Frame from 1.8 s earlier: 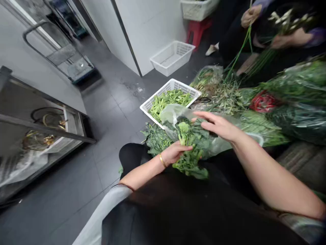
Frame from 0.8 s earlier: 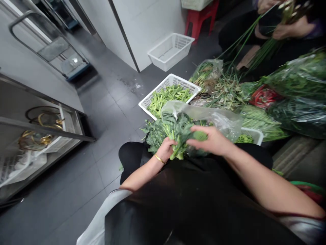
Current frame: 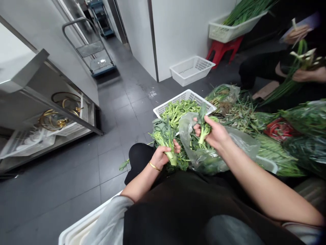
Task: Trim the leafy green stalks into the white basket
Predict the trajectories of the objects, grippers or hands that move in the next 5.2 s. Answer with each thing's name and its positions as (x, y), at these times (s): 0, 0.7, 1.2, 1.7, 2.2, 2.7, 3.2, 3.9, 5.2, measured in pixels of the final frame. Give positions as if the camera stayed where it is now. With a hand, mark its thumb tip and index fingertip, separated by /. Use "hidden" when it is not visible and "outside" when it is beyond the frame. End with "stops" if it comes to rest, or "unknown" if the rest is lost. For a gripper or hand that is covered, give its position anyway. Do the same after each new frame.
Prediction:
bunch of leafy green stalks: (166, 143) (154, 136) (156, 134) (153, 136) (154, 135) (144, 133) (154, 135) (164, 136) (157, 135)
single leafy green stalk: (204, 129) (174, 132) hidden hidden hidden hidden hidden hidden hidden
left hand: (174, 151)/(178, 142) (162, 142)/(163, 136) (165, 144)/(166, 137) (156, 139)/(157, 136) (160, 141)/(162, 137) (150, 136)/(151, 136) (161, 141)/(162, 136) (168, 143)/(171, 141) (159, 138)/(160, 139)
right hand: (198, 118)/(191, 122) (167, 132)/(177, 133) (165, 133)/(172, 136) (164, 143)/(164, 142) (162, 131)/(168, 134) (170, 158)/(170, 158) (180, 112)/(183, 116) (172, 130)/(175, 130) (167, 145)/(168, 146)

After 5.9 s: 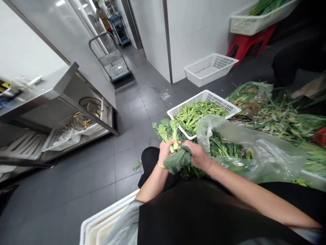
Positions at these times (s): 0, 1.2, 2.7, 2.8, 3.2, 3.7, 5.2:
bunch of leafy green stalks: (170, 135) (176, 137) (183, 142) (183, 143) (181, 98) (192, 129) (170, 136)
left hand: (177, 141)/(175, 140) (183, 148)/(176, 142) (187, 147)/(186, 148) (186, 146)/(186, 148) (188, 102)/(185, 105) (193, 134)/(191, 135) (175, 137)/(172, 137)
right hand: (181, 150)/(185, 152) (182, 133)/(188, 138) (189, 142)/(193, 145) (189, 143)/(191, 146) (243, 146)/(245, 153) unknown

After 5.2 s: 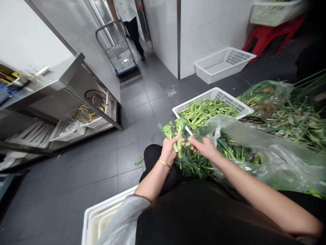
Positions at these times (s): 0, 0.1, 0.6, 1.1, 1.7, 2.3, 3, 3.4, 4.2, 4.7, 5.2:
bunch of leafy green stalks: (175, 134) (180, 134) (167, 131) (171, 135) (170, 138) (173, 134) (174, 136) (180, 135) (180, 132) (194, 109) (192, 142)
left hand: (180, 136)/(177, 135) (184, 138)/(181, 136) (172, 134)/(168, 133) (176, 137)/(175, 138) (180, 138)/(177, 140) (177, 135)/(177, 136) (181, 138)/(178, 136) (187, 143)/(182, 141) (184, 131)/(184, 135) (200, 109)/(195, 112) (196, 145)/(192, 146)
right hand: (186, 143)/(187, 148) (188, 136)/(189, 141) (186, 158)/(188, 154) (178, 158)/(181, 158) (187, 157)/(183, 156) (184, 148)/(184, 152) (186, 141)/(190, 146) (188, 133)/(195, 139) (196, 148)/(192, 149) (224, 158)/(227, 163) (278, 157)/(278, 157)

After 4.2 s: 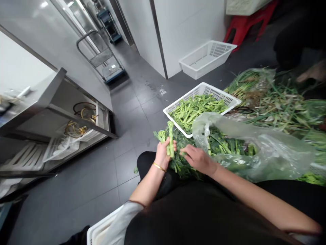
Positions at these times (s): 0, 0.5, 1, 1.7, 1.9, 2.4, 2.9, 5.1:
bunch of leafy green stalks: (168, 138) (178, 113) (180, 148) (173, 144) (176, 144) (174, 143) (174, 139) (185, 117)
left hand: (172, 137)/(173, 141) (184, 113)/(180, 116) (183, 151)/(181, 152) (174, 145)/(173, 147) (176, 148)/(174, 143) (173, 141)/(177, 148) (179, 142)/(174, 145) (187, 111)/(186, 117)
right hand: (185, 153)/(182, 154) (215, 159)/(219, 163) (264, 153)/(265, 151) (174, 154)/(179, 155) (176, 152)/(185, 157) (179, 161)/(181, 162) (184, 158)/(189, 161) (304, 154)/(309, 161)

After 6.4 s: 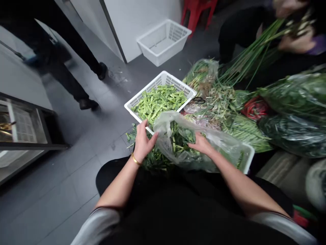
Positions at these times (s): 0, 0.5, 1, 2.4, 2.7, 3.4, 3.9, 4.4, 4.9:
bunch of leafy green stalks: (181, 138) (150, 163) (126, 180) (121, 180) (107, 179) (119, 179) (114, 180) (115, 189) (105, 190)
left hand: (159, 134)/(150, 121) (165, 187)/(154, 158) (131, 195)/(133, 181) (124, 196)/(128, 179) (117, 185)/(116, 175) (122, 197)/(124, 181) (126, 202)/(125, 185) (108, 201)/(121, 185) (107, 196)/(113, 182)
right hand: (188, 144)/(189, 136) (143, 161)/(148, 143) (131, 184)/(140, 175) unknown

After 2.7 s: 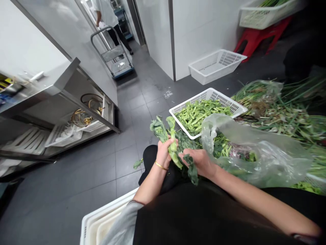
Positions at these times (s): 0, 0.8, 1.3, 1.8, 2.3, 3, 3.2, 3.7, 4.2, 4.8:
bunch of leafy green stalks: (168, 138) (177, 140) (173, 140) (174, 145) (166, 144) (175, 143) (173, 143) (173, 145) (183, 143) (178, 143)
left hand: (176, 142)/(172, 140) (179, 149)/(178, 145) (180, 154)/(177, 148) (170, 147)/(175, 146) (168, 146)/(170, 143) (181, 151)/(177, 146) (181, 153)/(177, 147) (180, 152)/(177, 146) (188, 158)/(182, 151) (186, 155)/(181, 150)
right hand: (182, 149)/(186, 154) (180, 138)/(183, 144) (181, 137)/(187, 141) (184, 136)/(187, 146) (182, 160)/(184, 159) (184, 147)/(189, 153) (185, 153)/(189, 157) (188, 146)/(193, 148) (188, 141)/(196, 146) (189, 139)/(195, 147)

